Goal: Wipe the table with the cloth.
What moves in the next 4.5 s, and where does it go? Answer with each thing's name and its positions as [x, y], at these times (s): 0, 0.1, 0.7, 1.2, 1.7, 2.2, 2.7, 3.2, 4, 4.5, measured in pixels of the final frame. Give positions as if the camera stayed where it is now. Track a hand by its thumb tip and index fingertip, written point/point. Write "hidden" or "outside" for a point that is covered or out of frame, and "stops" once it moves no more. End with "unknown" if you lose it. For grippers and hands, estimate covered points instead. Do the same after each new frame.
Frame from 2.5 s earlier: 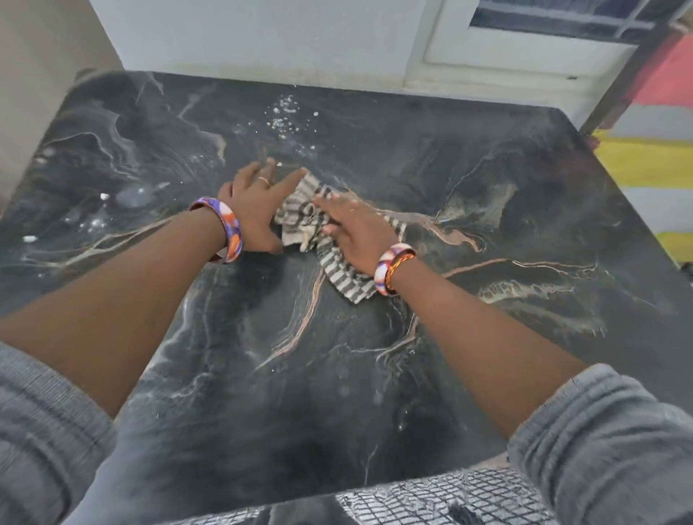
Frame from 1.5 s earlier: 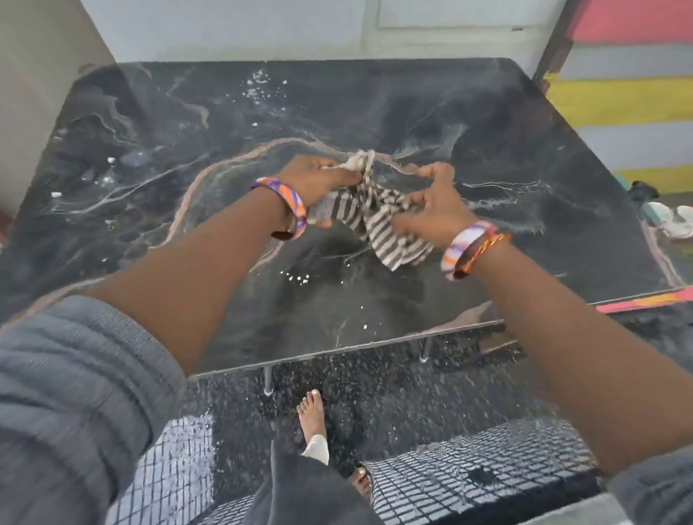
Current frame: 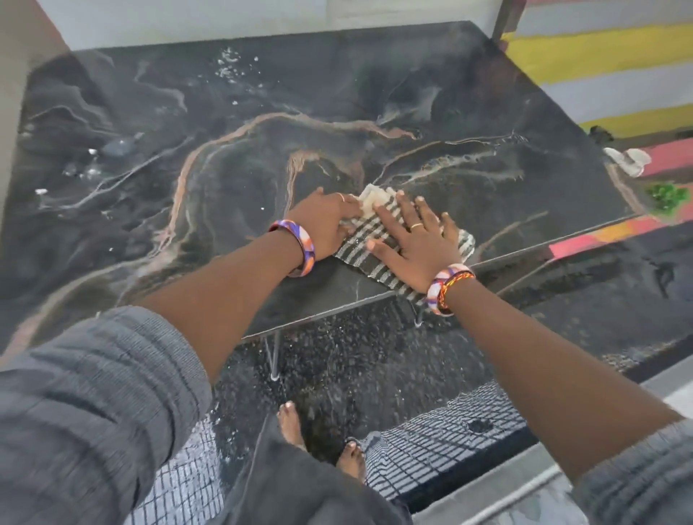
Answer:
black and white checked cloth: [392, 240] [380, 256] [68, 315] [153, 246] [327, 223] [135, 155] outside outside [419, 142] [254, 90]
left hand: [347, 220]/[364, 201] [328, 229]/[352, 211] [34, 202]/[46, 185] outside/[3, 224] outside outside outside outside [250, 94]/[249, 92] [159, 86]/[159, 81]
right hand: [370, 240]/[377, 202] [350, 258]/[367, 214] [51, 309]/[58, 268] [163, 233]/[148, 241] [299, 207]/[343, 186] [105, 147]/[115, 111] outside outside [394, 123]/[434, 115] [241, 85]/[235, 65]

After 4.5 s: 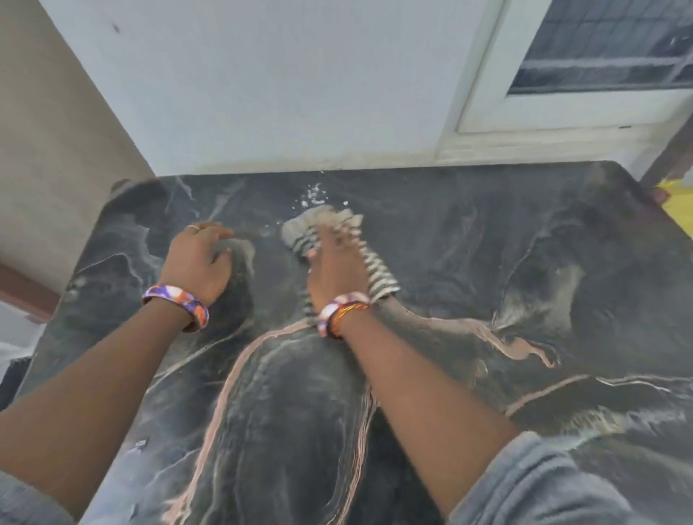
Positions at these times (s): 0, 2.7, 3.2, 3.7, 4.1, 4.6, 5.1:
black and white checked cloth: [336, 254] [555, 242] [361, 235] [583, 265] [563, 245] [554, 186] [611, 243]
left hand: [225, 250]/[228, 237] [370, 206]/[365, 225] [270, 198]/[269, 211] [426, 238]/[413, 231] [400, 195]/[377, 214] [455, 172]/[436, 182] [448, 215]/[434, 203]
right hand: [321, 251]/[319, 222] [529, 229]/[572, 222] [369, 231]/[357, 204] [535, 272]/[553, 256] [574, 252]/[573, 233] [555, 191]/[553, 178] [619, 242]/[621, 214]

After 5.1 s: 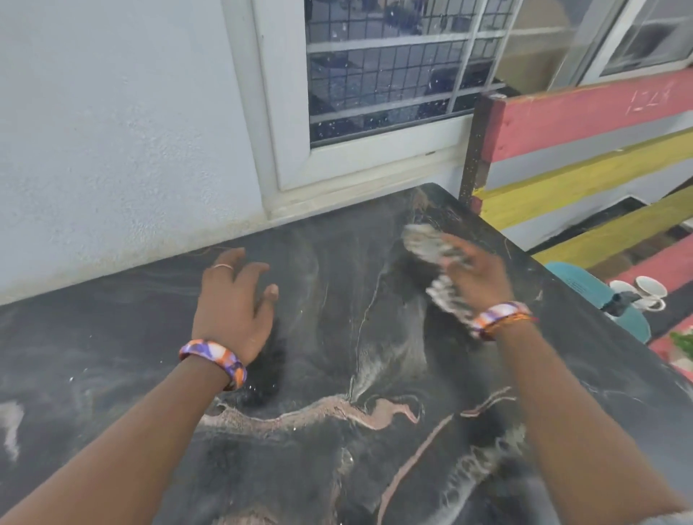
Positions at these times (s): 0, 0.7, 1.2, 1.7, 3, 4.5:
black and white checked cloth: [439, 265] [466, 350] [585, 503] outside [444, 455] [286, 256]
left hand: [272, 288]/[261, 275] [255, 385]/[263, 365] outside/[267, 456] outside [153, 408]/[163, 387] [52, 396]/[44, 389]
right hand: [443, 263]/[437, 236] [481, 363]/[460, 323] outside/[563, 468] outside [442, 467]/[433, 402] [278, 256]/[277, 230]

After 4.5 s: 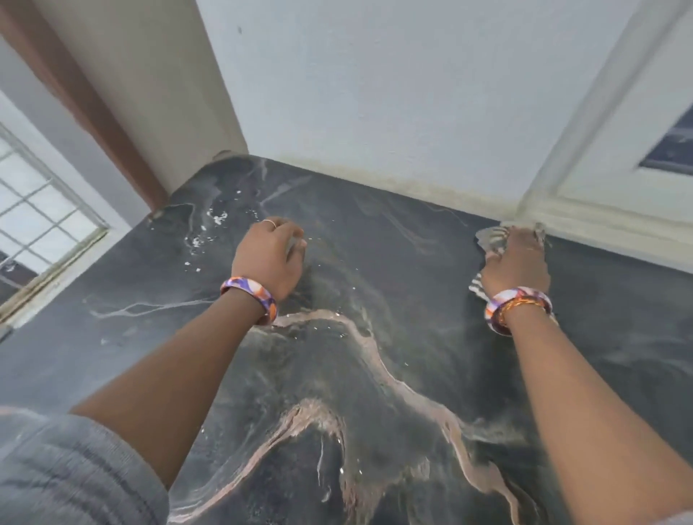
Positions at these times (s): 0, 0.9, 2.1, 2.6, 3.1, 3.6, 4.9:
black and white checked cloth: [504, 260] [195, 214] [191, 357] [305, 233] [192, 239] [140, 242] [368, 320]
left hand: [298, 243]/[297, 236] [161, 232]/[161, 221] [82, 316]/[88, 305] [81, 351]/[86, 334] [44, 345]/[51, 330] [27, 323]/[33, 306] outside
right hand: [496, 255]/[515, 231] [186, 216]/[164, 199] [197, 338]/[159, 321] [293, 231]/[287, 211] [204, 230]/[176, 208] [142, 243]/[112, 227] [360, 312]/[346, 289]

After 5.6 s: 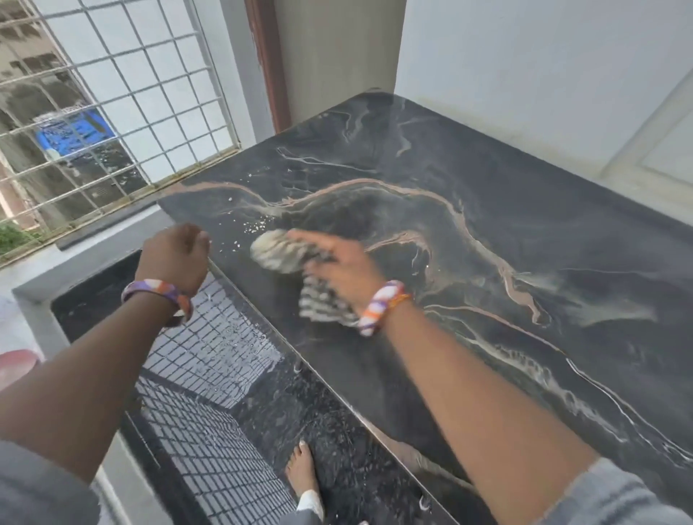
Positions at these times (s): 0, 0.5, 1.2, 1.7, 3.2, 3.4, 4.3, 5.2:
black and white checked cloth: [303, 273] [355, 302] [312, 297] [390, 228] [359, 198] [248, 235] [228, 348] [438, 352]
left hand: [202, 231]/[203, 235] [231, 278]/[234, 282] [313, 253]/[310, 261] [203, 234]/[199, 226] [178, 301]/[197, 295] [162, 313]/[182, 307] [185, 325]/[196, 335] [443, 361]/[447, 350]
right hand: [315, 272]/[290, 236] [354, 304]/[324, 279] [318, 280]/[341, 252] [365, 227]/[380, 204] [345, 199]/[341, 178] [241, 238]/[214, 227] [244, 353]/[219, 345] [485, 321]/[457, 269]

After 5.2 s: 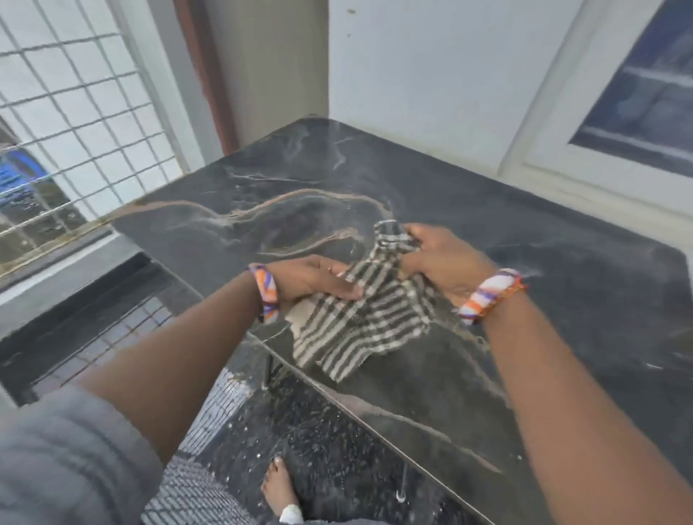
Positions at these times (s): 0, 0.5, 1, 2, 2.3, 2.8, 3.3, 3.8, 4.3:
black and white checked cloth: [363, 306] [477, 286] [345, 207] [323, 317] [519, 332] [582, 302] [635, 279] [645, 367] outside
left hand: [364, 308]/[369, 303] [327, 248]/[339, 232] [133, 208]/[144, 200] [228, 307]/[247, 310] [396, 294]/[408, 296] [515, 258]/[530, 264] [567, 248]/[578, 256] [574, 284]/[588, 293] [512, 370]/[527, 376]
right hand: [393, 275]/[375, 244] [447, 280]/[484, 272] [333, 204]/[343, 188] [336, 285]/[328, 265] [549, 297]/[541, 276] [570, 290]/[572, 269] [662, 257]/[678, 254] [686, 336]/outside outside

